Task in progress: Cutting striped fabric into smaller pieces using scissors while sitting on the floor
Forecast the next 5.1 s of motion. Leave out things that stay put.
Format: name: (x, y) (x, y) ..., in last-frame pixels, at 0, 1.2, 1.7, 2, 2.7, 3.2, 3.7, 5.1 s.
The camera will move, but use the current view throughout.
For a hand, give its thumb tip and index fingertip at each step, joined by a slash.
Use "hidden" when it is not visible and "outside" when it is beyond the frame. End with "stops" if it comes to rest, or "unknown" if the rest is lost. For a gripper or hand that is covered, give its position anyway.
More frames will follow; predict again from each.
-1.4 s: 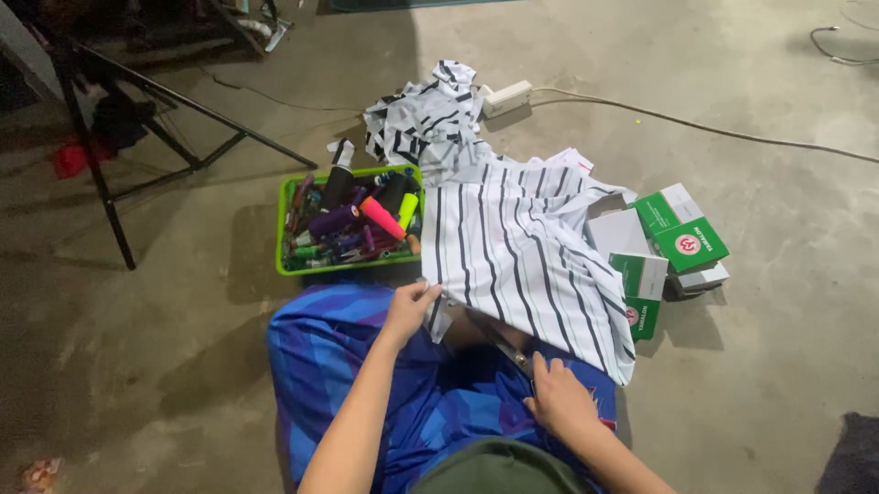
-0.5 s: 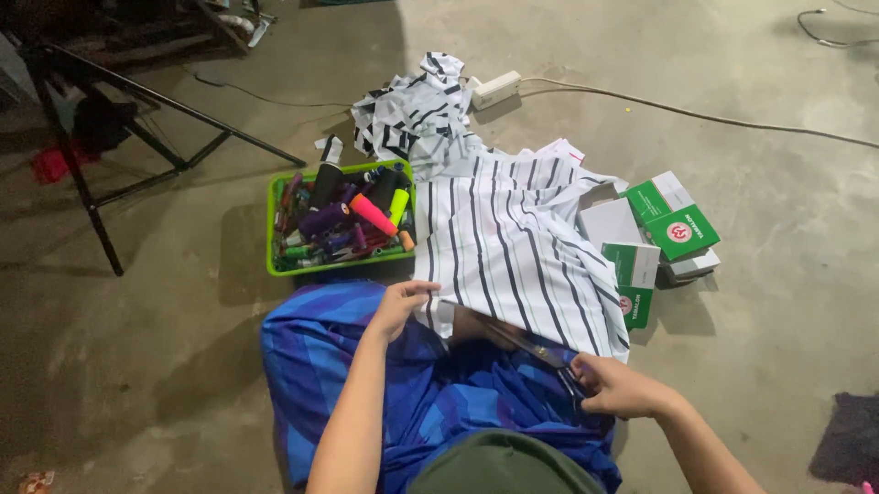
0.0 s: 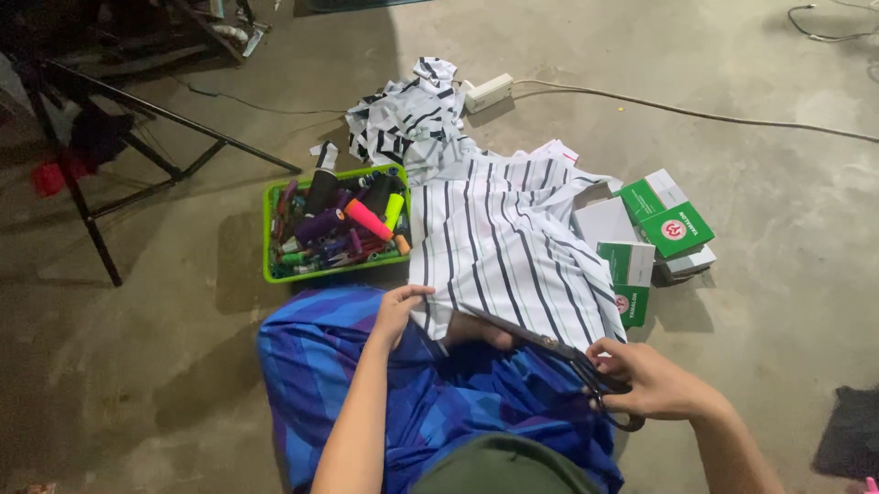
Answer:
large black scissors: (560, 351) (511, 337) (492, 342) (489, 346) (484, 340) (481, 342) (483, 345) (483, 350)
left hand: (421, 301)/(432, 291) (429, 309)/(444, 287) (441, 265)/(442, 243) (436, 251)/(436, 225) (453, 272)/(443, 226) (461, 289)/(444, 230) (461, 292)/(441, 231) (447, 270)/(444, 236)
right hand: (598, 401)/(589, 374) (511, 378)/(503, 366) (512, 390)/(492, 359) (520, 392)/(489, 362) (503, 394)/(480, 353) (499, 398)/(480, 355) (494, 405)/(483, 357) (490, 408)/(486, 357)

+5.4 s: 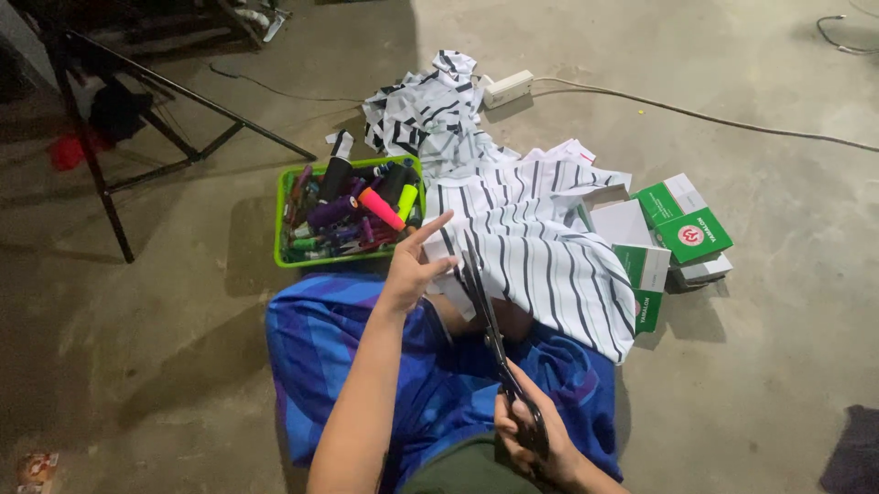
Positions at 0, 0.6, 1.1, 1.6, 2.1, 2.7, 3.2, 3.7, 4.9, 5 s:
left hand: (459, 258)/(453, 217) (470, 280)/(458, 221) (471, 281)/(460, 221) (471, 283)/(460, 222) (460, 248)/(463, 226) (469, 275)/(457, 211) (476, 283)/(465, 218) (469, 261)/(467, 220) (475, 280)/(467, 217) (473, 274)/(467, 217)

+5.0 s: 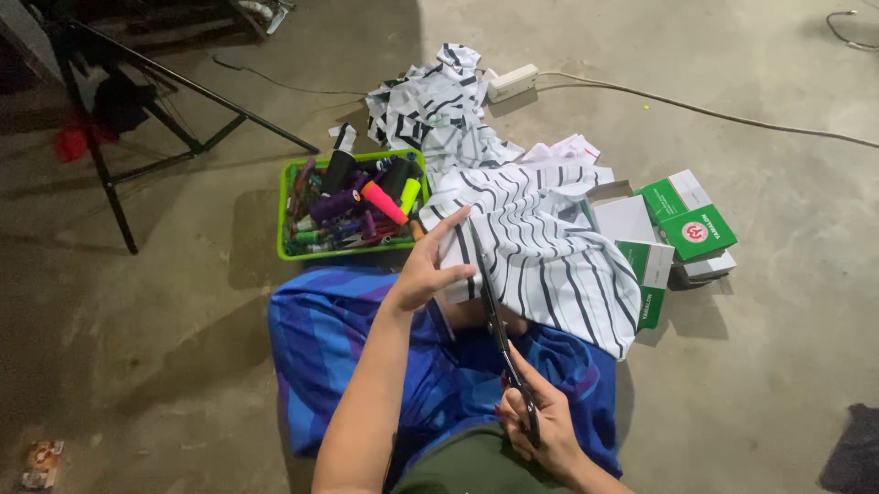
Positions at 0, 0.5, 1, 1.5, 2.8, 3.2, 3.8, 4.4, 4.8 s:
large black scissors: (500, 333) (497, 335) (494, 337) (496, 333) (520, 363) (555, 329) (543, 297) (537, 284) (539, 274)
left hand: (475, 269)/(469, 212) (469, 254)/(463, 204) (462, 270)/(453, 212) (471, 276)/(459, 207) (404, 283)/(412, 259) (270, 356)/(265, 352) unknown
right hand: (510, 394)/(511, 343) (511, 395)/(508, 344) (511, 396)/(503, 345) (514, 396)/(505, 345) (526, 399)/(511, 348) (549, 355)/(549, 308) (538, 329)/(549, 296) (530, 328)/(551, 292) (553, 318)/(562, 277)

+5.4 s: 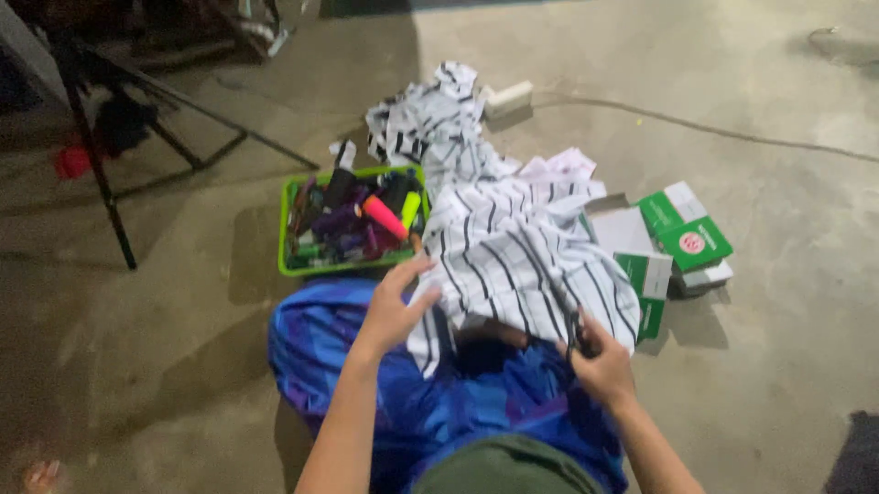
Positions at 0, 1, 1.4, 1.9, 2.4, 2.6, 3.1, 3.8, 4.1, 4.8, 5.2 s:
large black scissors: (569, 307) (560, 279) (566, 285) (603, 257) (611, 302) (614, 279) (587, 321) (666, 248) (573, 319) (504, 346) (502, 344)
white fabric panel with black stripes: (525, 265) (522, 262) (526, 265) (510, 250) (521, 276) (517, 278) (519, 280) (514, 249) (517, 262) stops
left hand: (435, 292)/(433, 269) outside (468, 279)/(449, 280) (398, 208)/(408, 216) (374, 331)/(374, 325) (420, 291)/(403, 299) (443, 304)/(418, 265) (457, 239)/(458, 221) (450, 256)/(450, 232) (455, 255)/(447, 213) (454, 262)/(442, 215)
right hand: (559, 346)/(578, 313) (553, 328)/(578, 301) (548, 326)/(587, 302) (591, 301)/(606, 275) (606, 337)/(643, 304) (595, 317)/(638, 291) (588, 359)/(597, 327) (633, 300)/(647, 287) (588, 360)/(579, 334) (514, 401)/(510, 357) (509, 402)/(505, 356)

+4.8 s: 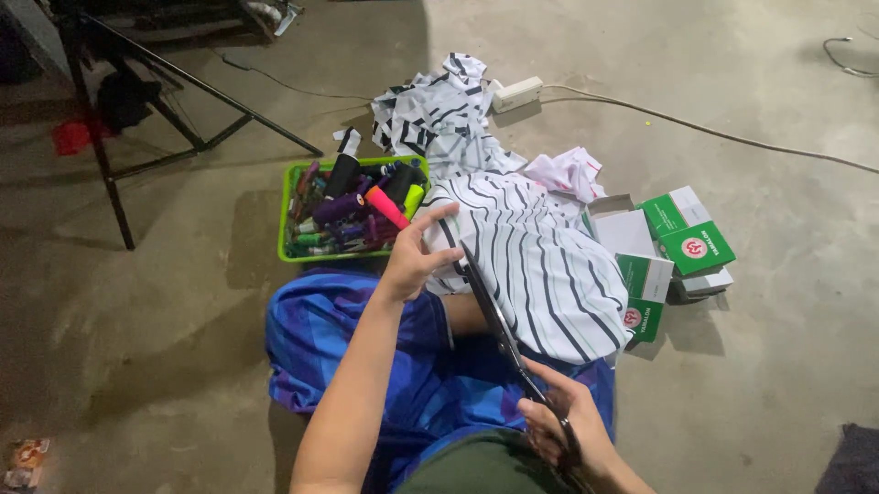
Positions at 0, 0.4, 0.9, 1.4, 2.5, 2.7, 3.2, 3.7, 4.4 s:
left hand: (462, 252)/(455, 209) (460, 259)/(450, 211) (455, 252)/(438, 201) (475, 272)/(460, 210) (472, 260)/(468, 214) (479, 274)/(471, 209) (483, 281)/(470, 212) (462, 251)/(471, 224) (473, 282)/(464, 209)

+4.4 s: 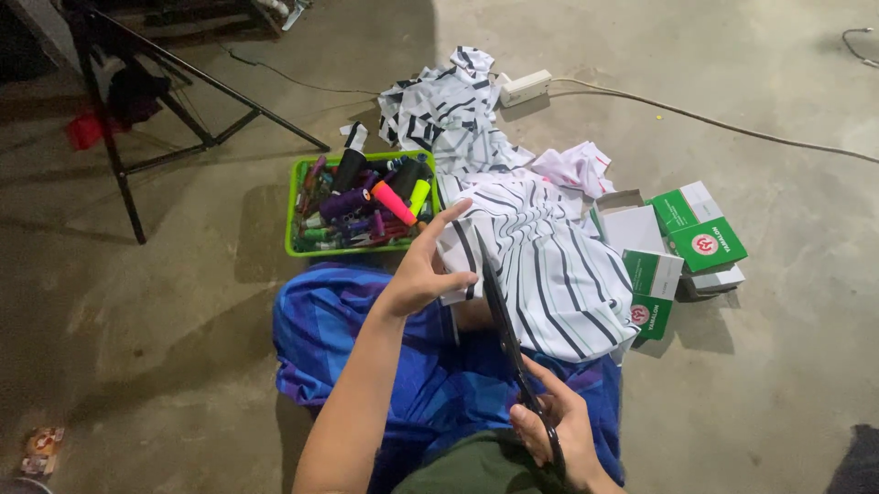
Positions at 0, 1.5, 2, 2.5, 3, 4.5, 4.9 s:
large black scissors: (510, 343) (510, 344) (508, 343) (510, 343) (508, 343) (524, 359) (535, 358)
white fabric panel with black stripes: (543, 265) (542, 264) (540, 263) (542, 264) (541, 265) (520, 272) (530, 274)
left hand: (478, 278)/(470, 204) (487, 277)/(476, 204) (487, 281)/(470, 200) (489, 287)/(474, 206) (487, 281)/(479, 214) (400, 205)/(409, 194) (428, 229)/(444, 219)
right hand: (511, 407)/(517, 353) (514, 403)/(509, 358) (511, 401)/(503, 362) (511, 401)/(505, 365) (507, 399)/(506, 365) (532, 410)/(528, 359) (555, 410)/(547, 357)

